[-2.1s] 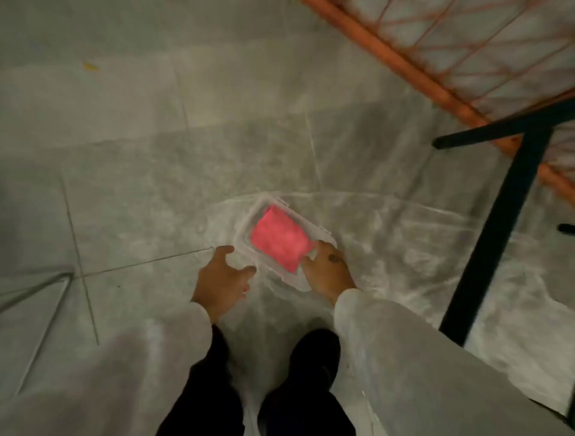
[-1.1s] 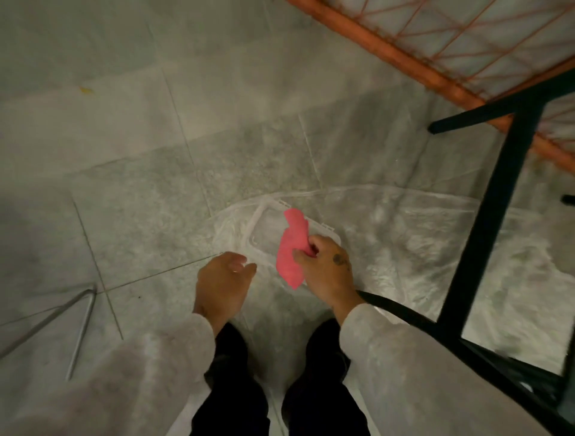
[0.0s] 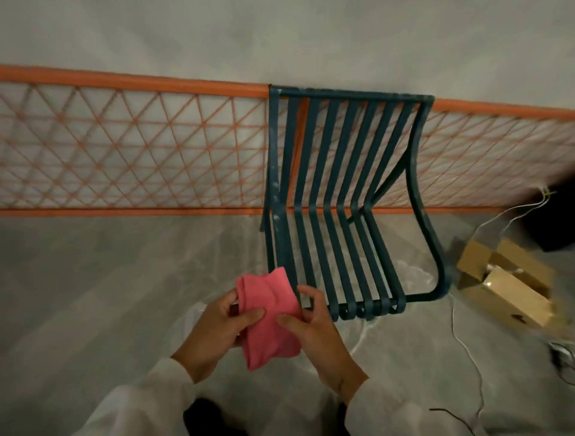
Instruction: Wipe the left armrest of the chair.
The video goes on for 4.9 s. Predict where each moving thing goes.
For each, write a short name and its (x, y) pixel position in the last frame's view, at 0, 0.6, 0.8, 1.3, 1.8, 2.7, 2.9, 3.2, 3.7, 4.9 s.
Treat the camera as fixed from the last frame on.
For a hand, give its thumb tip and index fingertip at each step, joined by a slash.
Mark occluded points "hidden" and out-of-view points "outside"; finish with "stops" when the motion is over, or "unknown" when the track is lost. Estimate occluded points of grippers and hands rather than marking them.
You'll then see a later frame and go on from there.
pink rag: (269, 316) (417, 367) (413, 369) (358, 356) (300, 325) (293, 325) (293, 317) (296, 329) (290, 320) (281, 334)
left hand: (263, 312)/(265, 293) (424, 388)/(424, 357) (417, 384)/(414, 360) (313, 346)/(318, 337) (282, 323)/(281, 310) (279, 320)/(281, 307) (279, 317)/(283, 306) (280, 317)/(284, 307) (279, 318)/(282, 306) (269, 334)/(273, 315)
right hand: (276, 313)/(291, 289) (404, 361)/(394, 346) (400, 361)/(392, 352) (353, 343)/(349, 340) (299, 321)/(299, 302) (292, 320)/(291, 306) (293, 314)/(294, 298) (289, 323)/(293, 315) (284, 315)/(293, 303) (284, 325)/(285, 316)

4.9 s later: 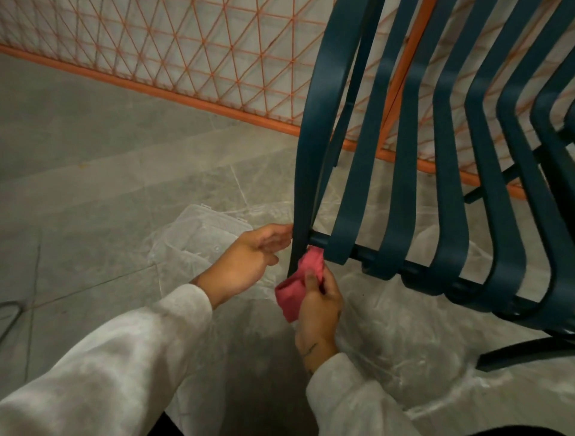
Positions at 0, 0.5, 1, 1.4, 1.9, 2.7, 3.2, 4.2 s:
pink rag: (299, 284) (299, 276) (294, 308) (308, 275) (296, 289) (309, 279) (305, 312) (231, 237)
left hand: (273, 261)/(294, 228) (270, 261)/(296, 233) (277, 278)/(294, 258) (272, 279)/(295, 259) (274, 276)/(297, 257) (285, 266)/(304, 251) (294, 276)/(297, 263) (238, 233)/(237, 221)
right hand: (311, 268)/(319, 258) (307, 257)/(308, 256) (297, 290)/(298, 281) (308, 264)/(306, 254) (295, 270)/(291, 259) (309, 262)/(310, 255) (296, 293)/(295, 282) (252, 246)/(242, 212)

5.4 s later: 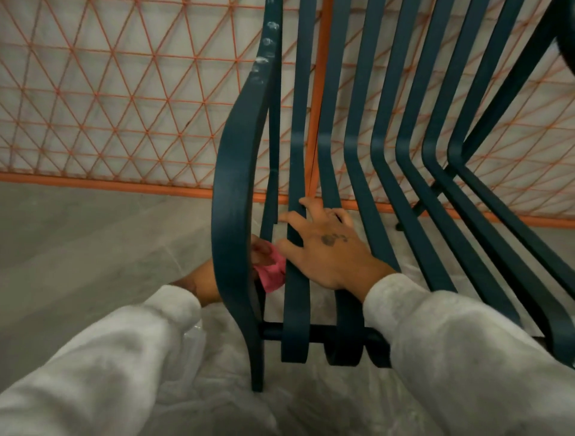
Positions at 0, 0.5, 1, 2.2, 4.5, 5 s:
pink rag: hidden hidden (278, 210) (278, 196) (279, 269) (240, 291)
right hand: (276, 236)/(278, 215) (279, 209)/(283, 185) (281, 201)/(286, 176) (280, 200)/(287, 174) (279, 204)/(287, 175) (275, 201)/(284, 181)

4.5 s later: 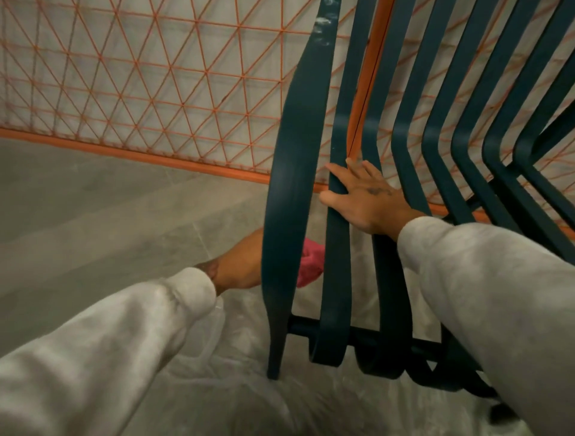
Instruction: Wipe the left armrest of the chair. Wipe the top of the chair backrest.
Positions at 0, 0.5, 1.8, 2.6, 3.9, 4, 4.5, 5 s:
pink rag: (309, 262) (270, 282) hidden (313, 189) (345, 63) (352, 91) (355, 83) (345, 69)
left hand: (286, 266)/(295, 252) (279, 274)/(285, 280) unknown

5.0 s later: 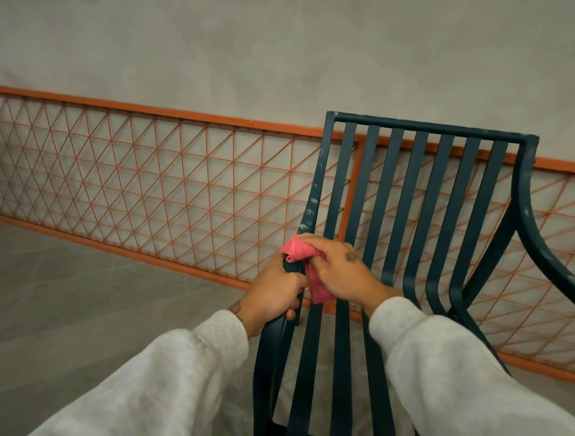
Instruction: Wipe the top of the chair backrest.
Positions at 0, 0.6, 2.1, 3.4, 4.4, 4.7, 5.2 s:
pink rag: (307, 263) (314, 276) (317, 265) (317, 281) (338, 225) (311, 210) (309, 217)
left hand: (309, 279)/(313, 266) (307, 281)/(314, 271) (308, 281)/(308, 258) (306, 280)/(317, 278) (316, 230)/(306, 227) (314, 237)/(309, 236) (313, 235)/(308, 236)
right hand: (314, 256)/(289, 240) (320, 268)/(292, 251) (315, 250)/(296, 243) (312, 262)/(293, 249) (332, 212)/(325, 203) (320, 210)/(308, 198) (319, 219)/(304, 208)

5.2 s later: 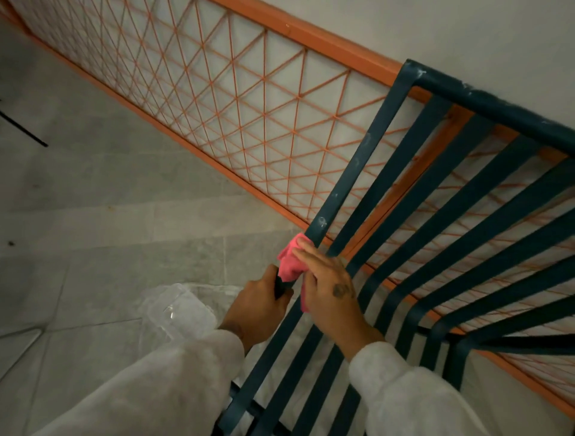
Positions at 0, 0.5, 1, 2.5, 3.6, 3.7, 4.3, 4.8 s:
pink rag: (295, 263) (289, 280) (301, 255) (332, 195) (362, 152) (350, 174) (351, 175) (367, 143)
left hand: (291, 286)/(288, 281) (289, 284)/(289, 281) (292, 285)/(288, 280) (321, 219)/(326, 208) (341, 194)/(349, 163) (344, 193)/(349, 169) (343, 196)/(345, 181) (351, 175)/(356, 157)
right hand: (306, 269)/(294, 246) (296, 279)/(282, 259) (313, 262)/(301, 238) (348, 214)/(329, 188) (382, 178)/(360, 153) (366, 195)/(348, 162) (375, 191)/(345, 162) (391, 163)/(364, 127)

